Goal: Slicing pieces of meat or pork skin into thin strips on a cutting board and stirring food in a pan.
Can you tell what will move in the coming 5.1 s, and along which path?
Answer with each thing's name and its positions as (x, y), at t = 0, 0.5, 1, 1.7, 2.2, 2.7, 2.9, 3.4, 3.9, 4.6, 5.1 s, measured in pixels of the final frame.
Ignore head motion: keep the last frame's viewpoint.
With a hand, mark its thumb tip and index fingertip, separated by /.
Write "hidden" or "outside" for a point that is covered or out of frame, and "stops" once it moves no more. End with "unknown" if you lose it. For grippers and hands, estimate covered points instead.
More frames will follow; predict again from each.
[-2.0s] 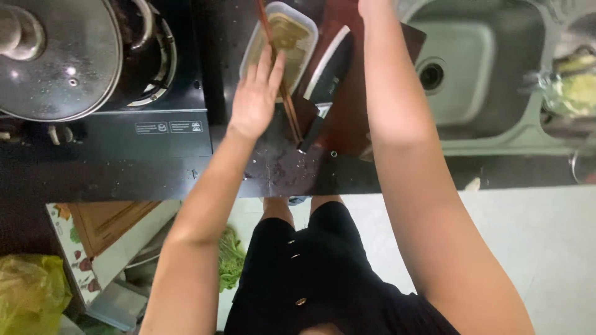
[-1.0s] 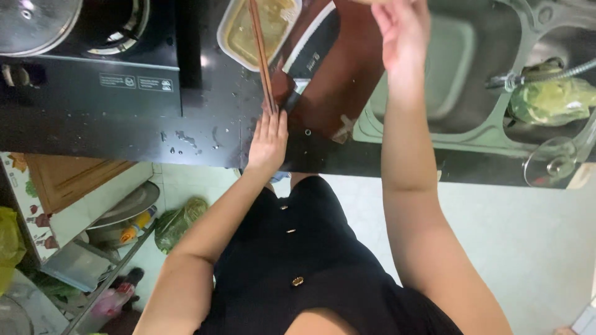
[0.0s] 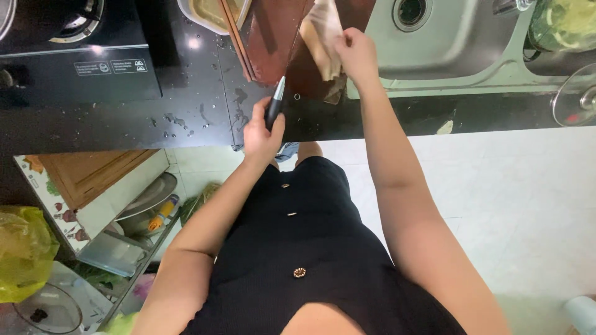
black-handled kitchen knife: (284, 76) (285, 79) (272, 71) (288, 72) (289, 57) (285, 69) (279, 81) (273, 80) (261, 81) (262, 69) (285, 63)
flat pale piece of pork skin: (322, 37) (310, 45) (301, 40) (303, 41) (303, 36) (301, 40) (299, 40) (292, 42) (298, 45) (296, 53) (297, 44)
curled tan piece of pork skin: hidden hidden hidden (284, 39) (284, 39) (284, 39) (284, 39) (267, 34) (253, 37) (253, 44) (253, 44)
left hand: (278, 120)/(269, 98) (284, 117)/(272, 100) (274, 107)/(263, 93) (280, 116)/(266, 102) (283, 94)/(267, 88) (279, 109)/(263, 104) (271, 129)/(255, 124) (265, 126)/(252, 123) (256, 128)/(242, 121) (253, 116)/(246, 105) (267, 106)/(264, 88)
right hand: (335, 40)/(341, 42) (318, 55)/(315, 52) (311, 58)/(316, 55) (307, 46)/(305, 32) (306, 43)/(304, 35) (303, 41)/(299, 29) (296, 36)/(298, 24) (294, 40)/(290, 31) (298, 49)/(313, 37) (303, 56)/(309, 30) (303, 58)/(302, 49)

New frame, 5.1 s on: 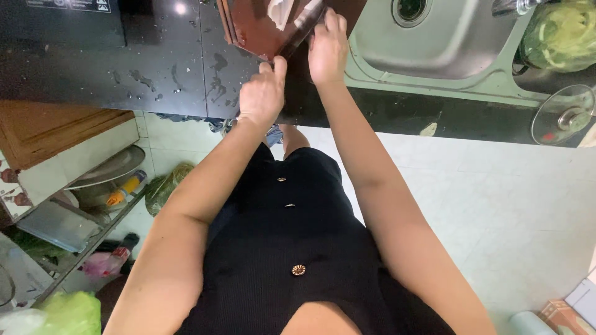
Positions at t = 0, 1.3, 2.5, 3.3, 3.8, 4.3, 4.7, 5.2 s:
black-handled kitchen knife: (294, 39) (286, 29) (289, 37) (298, 25) (296, 54) (313, 27) (298, 56) (313, 29)
flat pale piece of pork skin: (313, 19) (314, 21) (316, 25) (317, 28) (316, 28) (316, 25) (317, 32) (318, 33)
left hand: (273, 81)/(274, 62) (266, 65)/(266, 57) (264, 71)/(264, 60) (273, 57)/(275, 49) (271, 83)/(273, 77) (287, 50)/(289, 42) (269, 82)/(271, 73) (290, 57)/(291, 48)
right hand: (317, 35)/(317, 25) (317, 27)/(319, 22) (319, 28)/(321, 25) (323, 31)/(323, 31) (325, 35)/(326, 32) (325, 38)/(325, 36) stops

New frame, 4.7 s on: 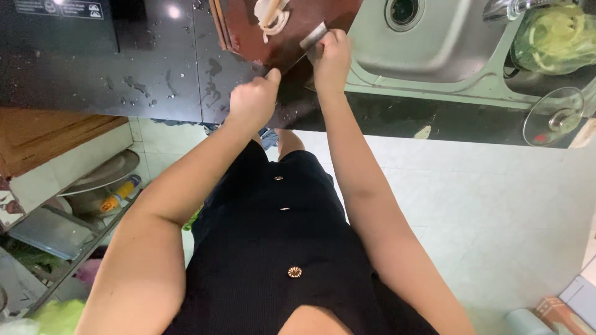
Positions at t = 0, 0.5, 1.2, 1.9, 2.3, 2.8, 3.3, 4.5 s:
black-handled kitchen knife: (295, 61) (310, 35) (294, 67) (286, 28) (281, 29) (287, 53) (308, 35) (309, 33)
flat pale piece of pork skin: (314, 38) (315, 39) (314, 44) (314, 51) (306, 38) (306, 41) (305, 49) (308, 52)
left hand: (266, 86)/(269, 78) (287, 62)/(288, 54) (270, 97)/(272, 88) (269, 62)/(267, 57) (264, 62)/(262, 50) (256, 87)/(259, 74) (276, 62)/(276, 58) (283, 61)/(284, 53)
right hand: (320, 43)/(322, 41) (322, 47)/(322, 45) (322, 47)/(324, 46) (320, 54)/(322, 49) (312, 37)/(315, 28) (313, 44)/(314, 42) (310, 50)/(310, 45) (312, 51)/(311, 43)

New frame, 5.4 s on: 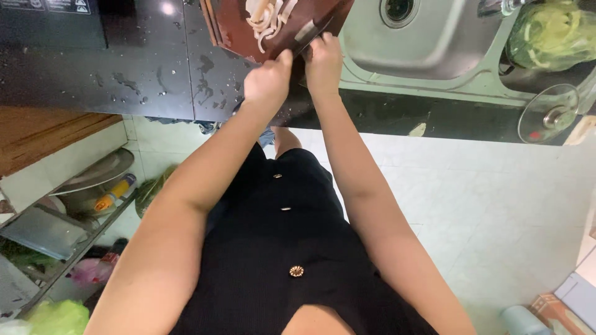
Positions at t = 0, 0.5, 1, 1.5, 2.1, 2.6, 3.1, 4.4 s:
black-handled kitchen knife: (305, 41) (283, 25) (302, 45) (282, 17) (294, 58) (290, 26) (291, 67) (295, 35)
flat pale piece of pork skin: (308, 48) (309, 46) (309, 50) (309, 47) (305, 48) (305, 53) (301, 55) (301, 62)
left hand: (278, 71)/(279, 65) (263, 62)/(262, 53) (277, 74)/(279, 67) (272, 50)/(267, 43) (272, 90)/(271, 79) (282, 55)/(276, 48) (274, 98)/(270, 89) (285, 59)/(280, 49)
right hand: (310, 47)/(310, 43) (314, 53)/(314, 41) (312, 52)/(311, 49) (314, 57)/(313, 48) (312, 50)/(313, 48) (311, 63)/(312, 53) (308, 57)/(310, 55) (306, 62)/(305, 56)

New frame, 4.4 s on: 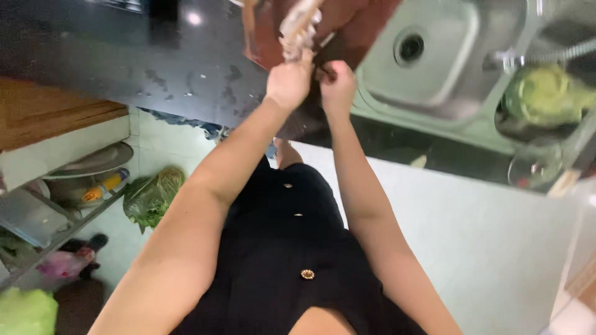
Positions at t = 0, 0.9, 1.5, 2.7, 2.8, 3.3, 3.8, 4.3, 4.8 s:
black-handled kitchen knife: (322, 45) (275, 42) (302, 56) (318, 45) (315, 55) (328, 54) (317, 72) (332, 54) (314, 38)
curled tan piece of pork skin: (300, 19) outside (328, 67) (333, 58) (333, 56) (334, 63) (334, 63) (334, 67) (331, 60)
left hand: (309, 64)/(306, 55) (268, 79)/(259, 74) (288, 80)/(279, 75) (304, 67)/(302, 56) (297, 78)/(297, 66) (302, 80)/(305, 72) (291, 96)/(294, 85) (306, 79)/(309, 70) (306, 59)/(299, 52)
right hand: (326, 71)/(327, 65) (323, 21)/(333, 10) (320, 81)/(341, 63) (327, 70)/(331, 61) (329, 70)/(330, 65) (329, 70)/(330, 70) (332, 68)/(332, 68) (333, 72)/(334, 71) (329, 72)/(333, 56)

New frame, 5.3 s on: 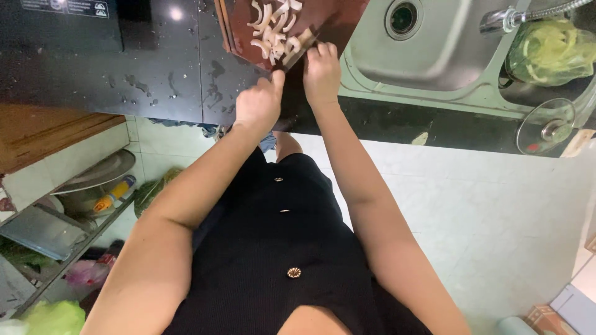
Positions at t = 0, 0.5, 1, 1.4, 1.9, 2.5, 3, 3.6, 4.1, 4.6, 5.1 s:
black-handled kitchen knife: (298, 54) (310, 29) (300, 48) (310, 37) (297, 51) (314, 37) (300, 69) (296, 42) (317, 51) (288, 32) (274, 67)
curled tan piece of pork skin: (307, 40) (309, 44) (309, 45) (309, 48) (309, 49) (316, 54) (312, 57) (313, 63) (315, 65) (310, 64) (313, 49)
left hand: (272, 90)/(273, 81) (285, 60)/(285, 51) (274, 80)/(276, 62) (286, 69)/(286, 62) (275, 79)/(274, 71) (294, 63)/(292, 56) (275, 96)/(278, 87) (285, 68)/(277, 60) (294, 77)/(295, 70) (279, 61)/(269, 45) (265, 93)/(254, 86)
right hand: (309, 58)/(309, 51) (310, 59)/(309, 55) (311, 55)/(309, 51) (311, 60)/(310, 55) (311, 57)/(311, 56) (313, 62)/(313, 56) (314, 64)/(314, 64) (316, 67)/(319, 67) (316, 67)/(318, 65) (312, 72)/(312, 58) (312, 60)/(316, 52)

